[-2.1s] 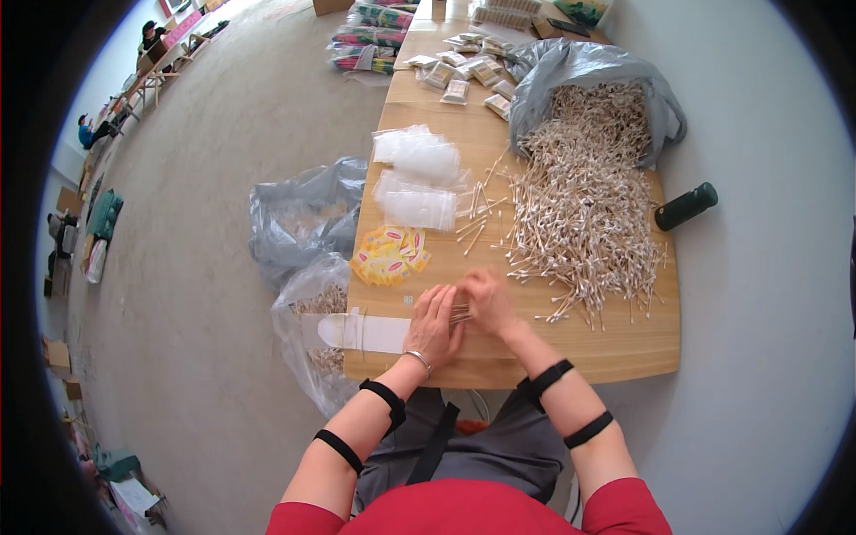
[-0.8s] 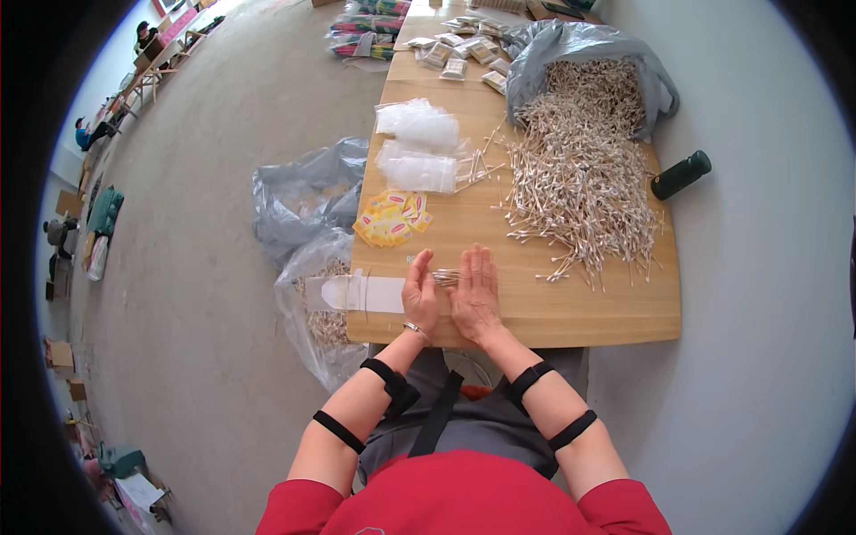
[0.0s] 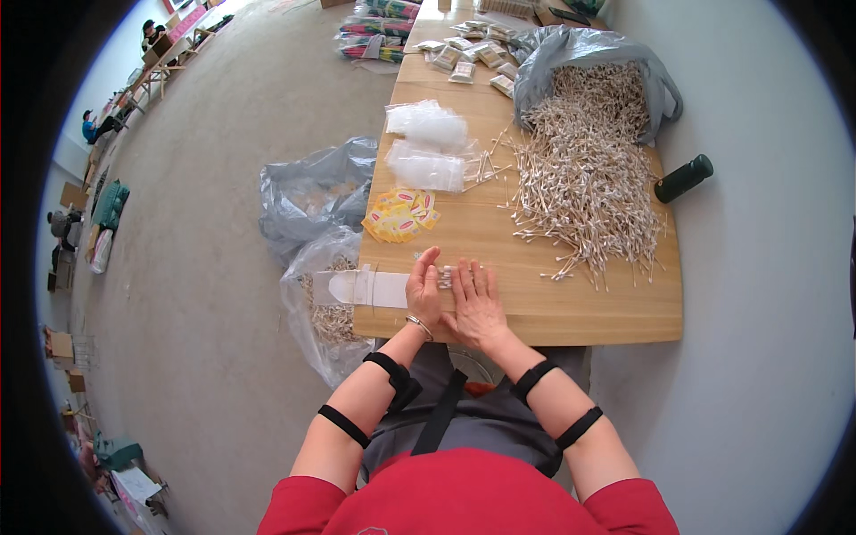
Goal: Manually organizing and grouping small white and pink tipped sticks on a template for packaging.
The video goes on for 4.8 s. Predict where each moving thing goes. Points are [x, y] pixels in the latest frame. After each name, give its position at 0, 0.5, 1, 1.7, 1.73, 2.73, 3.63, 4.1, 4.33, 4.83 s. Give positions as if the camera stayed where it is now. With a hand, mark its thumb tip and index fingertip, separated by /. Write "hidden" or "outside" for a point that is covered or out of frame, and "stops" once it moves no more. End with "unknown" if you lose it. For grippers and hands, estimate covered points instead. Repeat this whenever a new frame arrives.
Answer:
left hand: [431, 266]/[434, 249] [422, 258]/[426, 241] [426, 258]/[431, 242] [425, 259]/[429, 244] [426, 259]/[430, 244] [432, 278]/[430, 261] [446, 262]/[446, 253] [445, 261]/[441, 255] [440, 257]/[444, 255] [395, 279]/[400, 289]

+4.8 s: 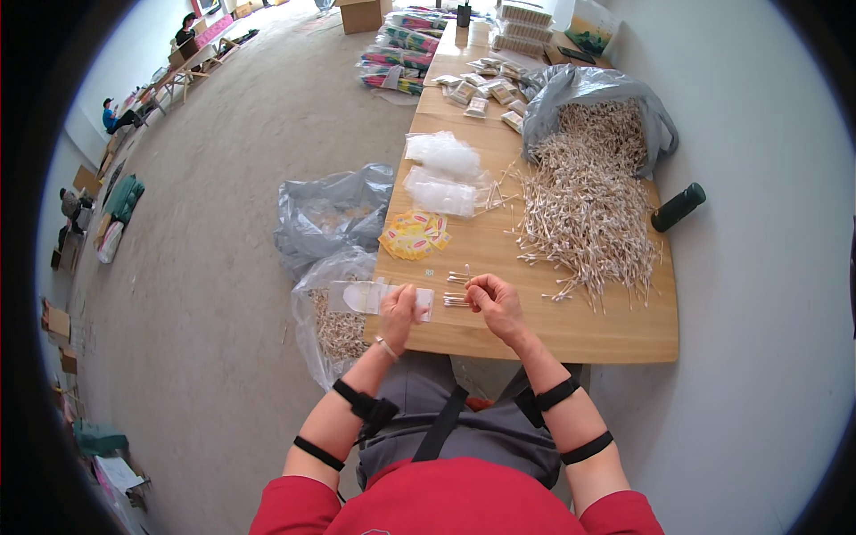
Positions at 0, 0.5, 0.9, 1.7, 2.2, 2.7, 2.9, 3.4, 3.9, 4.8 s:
small bunch of cotton swabs: [456, 292] [456, 292] [456, 292] [476, 287] [483, 294] [479, 292] [477, 294] [477, 294] [461, 294] [455, 293]
single cotton swab: [467, 284] [421, 323] [442, 322] hidden hidden hidden hidden hidden hidden hidden
left hand: [413, 289]/[417, 300] [411, 319]/[414, 312] [440, 310]/[441, 311] [466, 307]/[470, 280] [478, 314]/[475, 289] [481, 312]/[469, 277] [480, 309]/[468, 279] [480, 307]/[468, 288] [438, 280]/[445, 269] [438, 277]/[444, 269]
right hand: [471, 287]/[466, 287] [428, 333]/[425, 335] [447, 328]/[443, 332] [477, 299]/[478, 286] [551, 292]/[554, 284] [490, 286]/[491, 273] [502, 294]/[503, 284] [531, 277]/[533, 269] [458, 315]/[480, 283] [447, 325]/[468, 280]

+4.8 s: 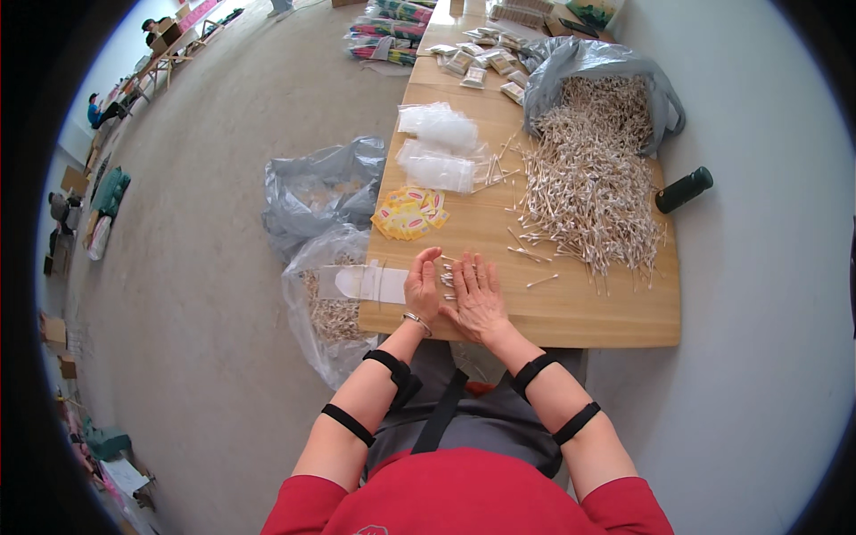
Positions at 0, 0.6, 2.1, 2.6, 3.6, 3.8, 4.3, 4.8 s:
right hand: [440, 309]/[461, 261] [445, 298]/[468, 254] [444, 313]/[462, 265] [462, 286]/[474, 252] [468, 270]/[465, 253] [504, 272]/[500, 252] [501, 264]/[503, 262] [466, 268]/[467, 264]

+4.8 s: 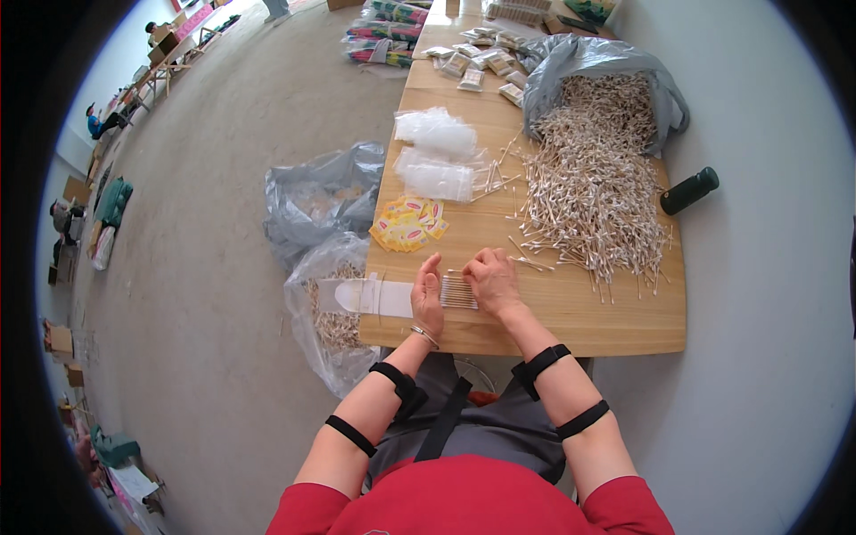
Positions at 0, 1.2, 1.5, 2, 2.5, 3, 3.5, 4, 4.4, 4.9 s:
single cotton swab: hidden [455, 272] [446, 281] [443, 287] [446, 292] [435, 300] [446, 301] stops
left hand: [428, 272]/[436, 256] [448, 275]/[445, 266] [434, 280]/[435, 274] [433, 280]/[436, 277] [434, 281]/[439, 281] [423, 286]/[426, 287] [440, 299]/[441, 293] [433, 295]/[442, 297] [441, 301]/[444, 301] [439, 298]/[443, 293]
right hand: [467, 278]/[468, 274] [471, 266]/[467, 265] [454, 284]/[455, 282] [447, 296]/[446, 295] [447, 297]/[446, 299] [436, 303]/[438, 308] [447, 307]/[445, 317] stops

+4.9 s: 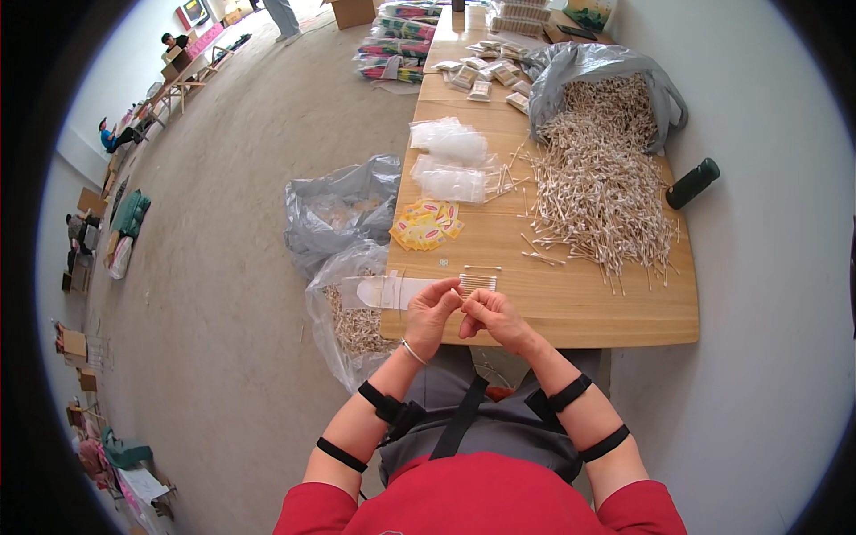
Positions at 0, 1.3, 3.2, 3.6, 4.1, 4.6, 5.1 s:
left hand: [454, 291]/[458, 287] [355, 308]/[357, 310] [445, 295]/[451, 296] [454, 300]/[456, 297] [458, 296]/[462, 292] [460, 297]/[463, 295] [444, 277]/[440, 265]
right hand: [467, 299]/[464, 311] [473, 288]/[467, 301] [458, 308]/[457, 317] [460, 309]/[458, 319] [468, 306]/[468, 313] [475, 308]/[475, 312] [488, 278]/[490, 266]

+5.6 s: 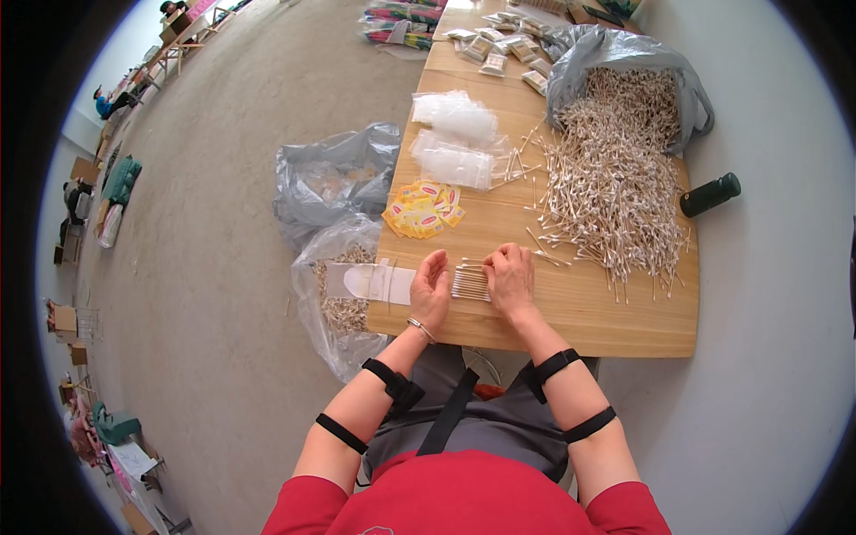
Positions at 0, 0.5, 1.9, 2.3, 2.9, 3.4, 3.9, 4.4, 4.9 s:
single cotton swab: hidden [465, 268] [446, 308] [359, 319] hidden hidden hidden hidden hidden
single cotton swab: hidden hidden hidden hidden hidden hidden [539, 254] [486, 253] [469, 266]
left hand: [446, 271]/[442, 251] [449, 266]/[447, 259] [441, 304]/[444, 305] [358, 314]/[361, 315] [369, 293]/[346, 272] [452, 259]/[454, 240] [479, 285]/[477, 260] [452, 260]/[449, 239] [445, 256]/[450, 237]
right hand: [486, 268]/[488, 266] [480, 274]/[481, 271] [446, 318]/[445, 326] [480, 274]/[480, 259] [487, 269]/[481, 258] [490, 271]/[491, 251] [546, 266]/[552, 260] [503, 261]/[502, 259] [485, 272]/[481, 263]

